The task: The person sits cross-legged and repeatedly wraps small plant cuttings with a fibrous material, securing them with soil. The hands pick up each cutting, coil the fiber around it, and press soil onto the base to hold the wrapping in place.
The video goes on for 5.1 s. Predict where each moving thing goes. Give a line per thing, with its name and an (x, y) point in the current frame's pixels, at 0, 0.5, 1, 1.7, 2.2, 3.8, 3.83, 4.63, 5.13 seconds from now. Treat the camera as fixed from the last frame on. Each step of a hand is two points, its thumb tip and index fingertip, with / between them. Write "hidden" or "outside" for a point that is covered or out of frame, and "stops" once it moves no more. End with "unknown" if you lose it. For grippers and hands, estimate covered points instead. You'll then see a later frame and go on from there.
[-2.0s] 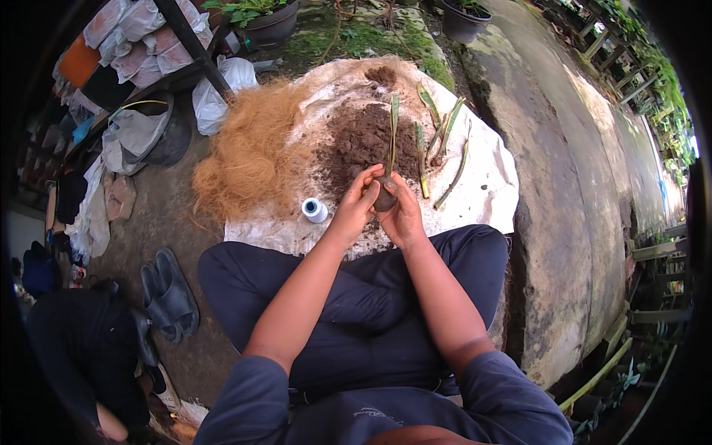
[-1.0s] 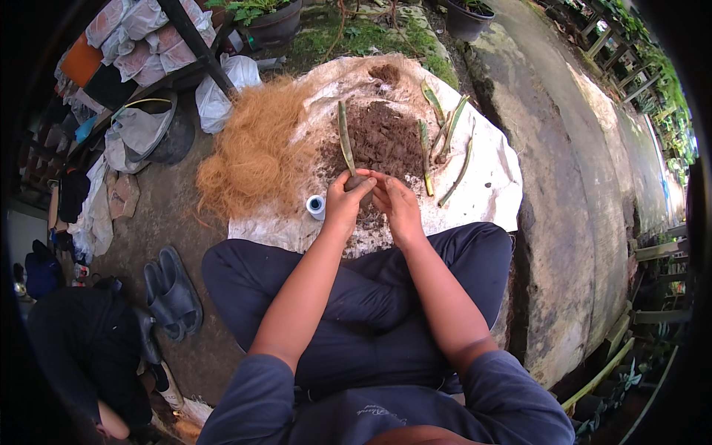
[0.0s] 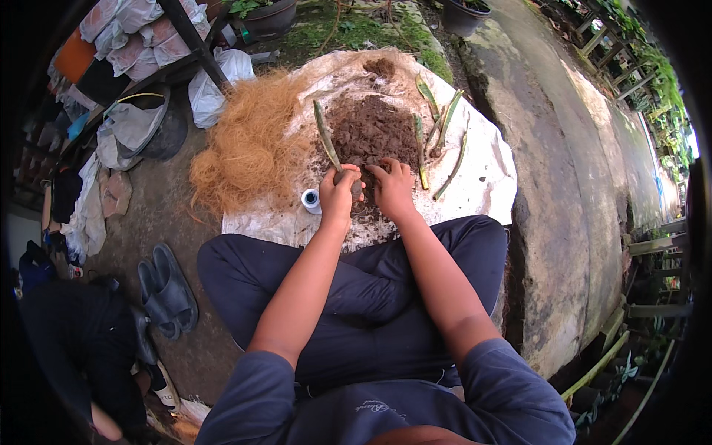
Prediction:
right hand: (379, 181)/(373, 163) (372, 179)/(381, 164) (394, 165)/(403, 156) (402, 162)/(404, 158) (390, 177)/(387, 169) (414, 168)/(404, 168) (410, 168)/(400, 169) (403, 177)/(407, 173) (391, 186)/(396, 189)

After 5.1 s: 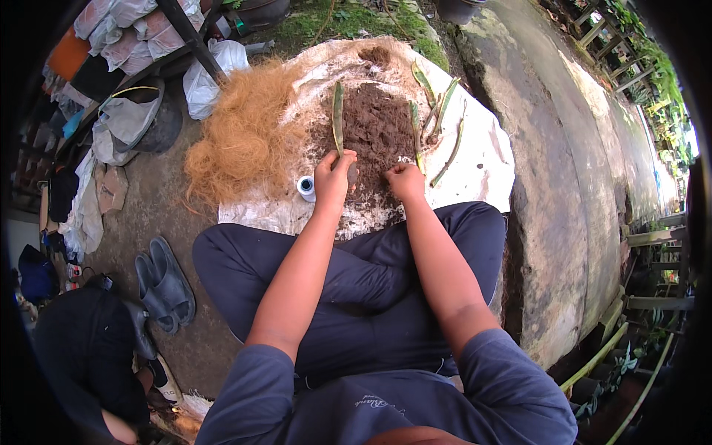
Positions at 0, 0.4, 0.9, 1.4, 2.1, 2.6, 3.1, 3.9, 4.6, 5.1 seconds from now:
right hand: (387, 173)/(392, 176) (411, 151)/(413, 153) (395, 169)/(393, 161) (390, 157)/(392, 150) (389, 163)/(395, 154) (413, 144)/(409, 140) (405, 148)/(403, 146) (399, 148)/(391, 139) (392, 156)/(389, 141) (389, 153)/(386, 148)

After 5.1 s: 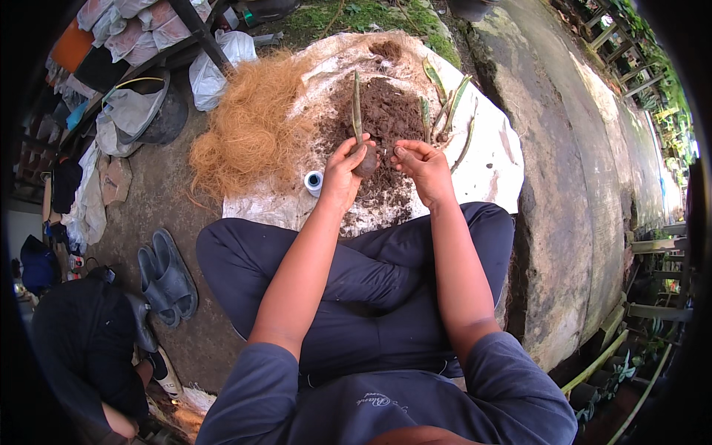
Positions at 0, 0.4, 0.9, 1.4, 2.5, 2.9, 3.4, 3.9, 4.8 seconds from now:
plant cutting with soil ball: (363, 156) (369, 159) (366, 159) (362, 156) (363, 172) (354, 168) (357, 164) (363, 160) (354, 168)
left hand: (359, 144)/(367, 139) (371, 152)/(376, 146) (373, 155)/(374, 147) (377, 155)/(374, 149) (369, 155)/(371, 155) (353, 150)/(356, 149) (360, 144)/(366, 140) (381, 162)/(380, 158) (361, 152)/(362, 147)
right hand: (399, 151)/(397, 145) (385, 157)/(382, 151) (388, 164)/(383, 151) (386, 166)/(387, 165) (387, 165)/(384, 173) (398, 159)/(394, 164) (393, 153)/(388, 157) (389, 165)/(388, 171) (410, 148)/(409, 155)

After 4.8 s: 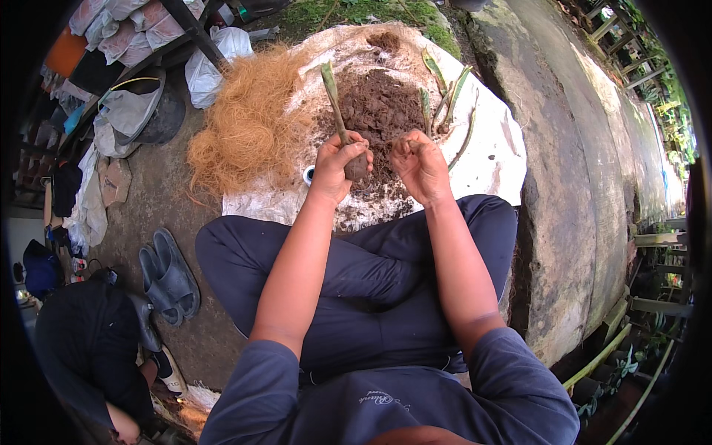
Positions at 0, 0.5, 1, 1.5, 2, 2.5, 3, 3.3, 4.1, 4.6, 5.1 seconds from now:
plant cutting with soil ball: (354, 161) (331, 146) (335, 147) (341, 157) (362, 162) (362, 166) (365, 162) (370, 167) (367, 165) (357, 170) (359, 144)
left hand: (361, 145)/(361, 140) (322, 124)/(328, 125) (333, 128)/(337, 126) (345, 141)/(352, 136) (335, 128)/(375, 145) (335, 141)/(369, 145) (342, 134)/(376, 137) (349, 138)/(377, 143) (340, 126)/(377, 149) (335, 135)/(361, 150) (382, 159)/(364, 136)
right hand: (410, 140)/(409, 148) (384, 182)/(376, 177) (366, 204)/(356, 202) (373, 180)/(368, 174) (376, 148)/(360, 138) (370, 152)/(359, 148) (377, 149)/(362, 143) (377, 150)/(365, 139) (389, 147)/(369, 150) (374, 149)/(354, 145) (397, 136)/(371, 134)

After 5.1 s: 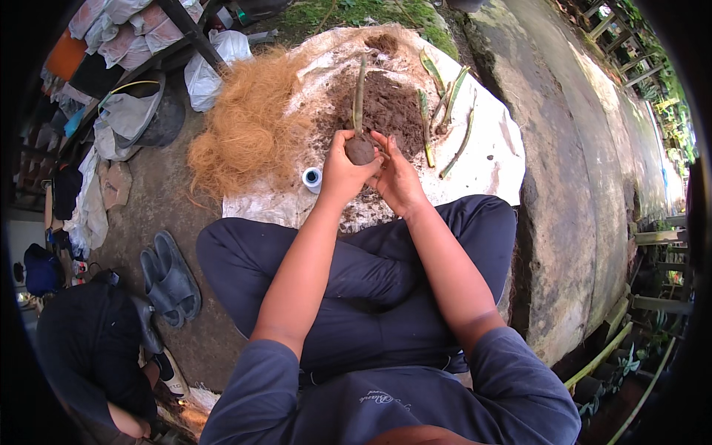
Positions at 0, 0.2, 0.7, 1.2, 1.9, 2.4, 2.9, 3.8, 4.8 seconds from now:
plant cutting with soil ball: (358, 146) (372, 155) (372, 158) (373, 150) (377, 157) (378, 159) (372, 157) (373, 147) (362, 169)
left hand: (381, 160)/(363, 137) (387, 171)/(367, 142) (386, 176)/(379, 145) (365, 160)/(370, 129) (372, 158)/(381, 136) (370, 150)/(373, 135) (367, 153)/(367, 141) (351, 140)/(367, 136) (346, 144)/(364, 154)
right hand: (396, 138)/(370, 136) (387, 141)/(364, 141) (372, 155)/(360, 150) (386, 145)/(372, 139) (379, 158)/(373, 144) (387, 152)/(376, 140) (377, 154)/(367, 146) (369, 157)/(376, 137) (375, 157)/(360, 151)

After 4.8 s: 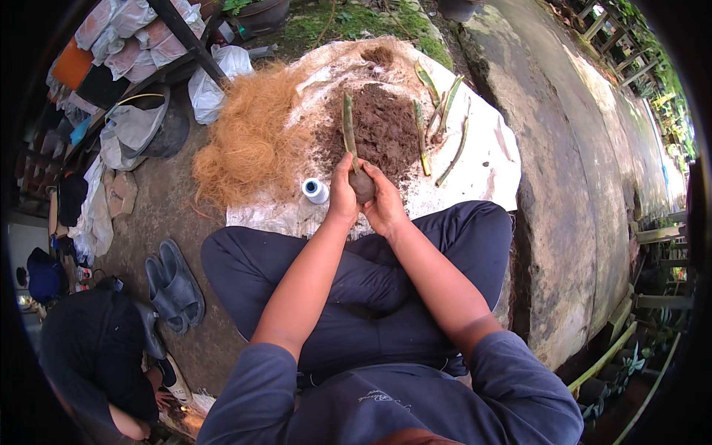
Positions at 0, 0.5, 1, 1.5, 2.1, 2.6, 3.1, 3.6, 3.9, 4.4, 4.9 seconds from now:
plant cutting with soil ball: (359, 179) (358, 179) (364, 187) (354, 173) (352, 174) (353, 169) (353, 164) stops
left hand: (344, 156)/(360, 165) (332, 151)/(359, 163) (345, 151)/(372, 178) (347, 150)/(361, 162) (355, 158)/(355, 164) (352, 160)/(354, 156) (344, 159)/(355, 151) (346, 156)/(359, 151) (340, 145)/(355, 154) (339, 146)/(361, 152) (356, 153)/(355, 148)
right hand: (372, 167)/(357, 162) (365, 169)/(354, 161) (360, 185)/(353, 166) (398, 156)/(400, 158) (393, 184)/(394, 172) (399, 158)/(395, 152) (399, 152)/(395, 149) (389, 159)/(392, 154) (385, 161)/(383, 153) stops

